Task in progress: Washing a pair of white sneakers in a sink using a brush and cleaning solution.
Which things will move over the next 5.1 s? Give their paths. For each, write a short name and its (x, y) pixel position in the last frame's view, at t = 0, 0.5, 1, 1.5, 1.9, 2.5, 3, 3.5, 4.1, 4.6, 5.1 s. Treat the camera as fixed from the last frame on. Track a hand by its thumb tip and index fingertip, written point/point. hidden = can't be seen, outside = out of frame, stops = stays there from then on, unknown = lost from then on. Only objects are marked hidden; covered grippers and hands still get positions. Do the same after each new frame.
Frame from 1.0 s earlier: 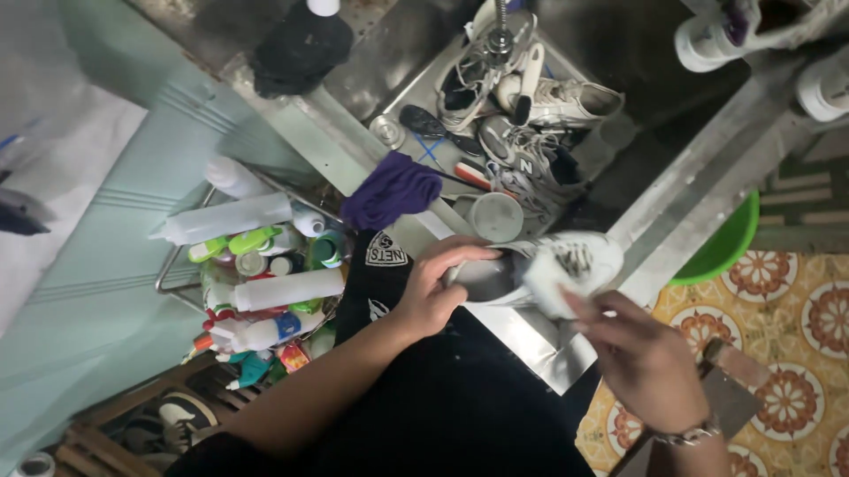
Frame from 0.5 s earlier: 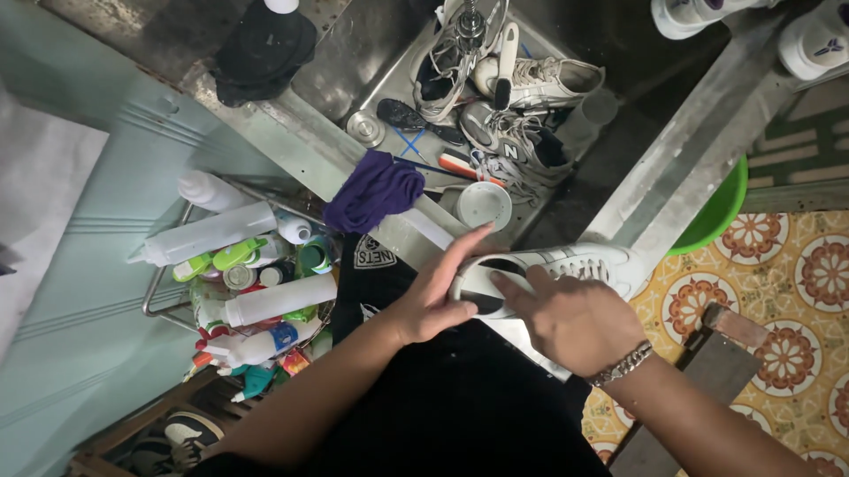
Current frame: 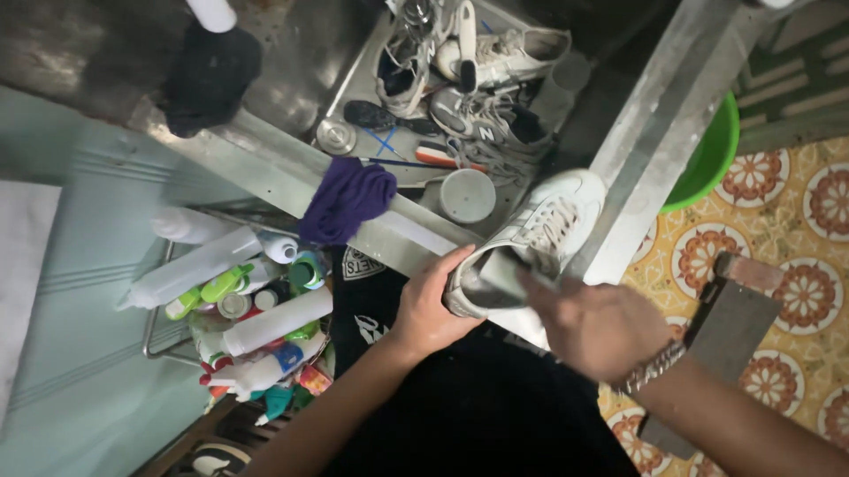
white scrub brush: (504, 274) (488, 271) (474, 289) (479, 279) (466, 292) (477, 283) (482, 270) (483, 268) (479, 266) (464, 297) (460, 293)
left hand: (491, 307)/(470, 244) (491, 309)/(449, 222) (487, 313)/(430, 214) (483, 312)/(446, 219) (484, 313)/(458, 232) (486, 314)/(460, 232) (488, 309)/(453, 229) (485, 305)/(454, 228) (483, 306)/(452, 227) (485, 298)/(444, 225) (483, 294)/(449, 229)
right hand: (547, 316)/(508, 273) (535, 310)/(497, 260) (531, 321)/(469, 274) (541, 311)/(474, 274) (523, 318)/(460, 282) (528, 328)/(478, 269) (521, 321)/(482, 267) (527, 324)/(490, 288) (514, 317)/(478, 266) (490, 326)/(470, 279) (493, 326)/(463, 276)

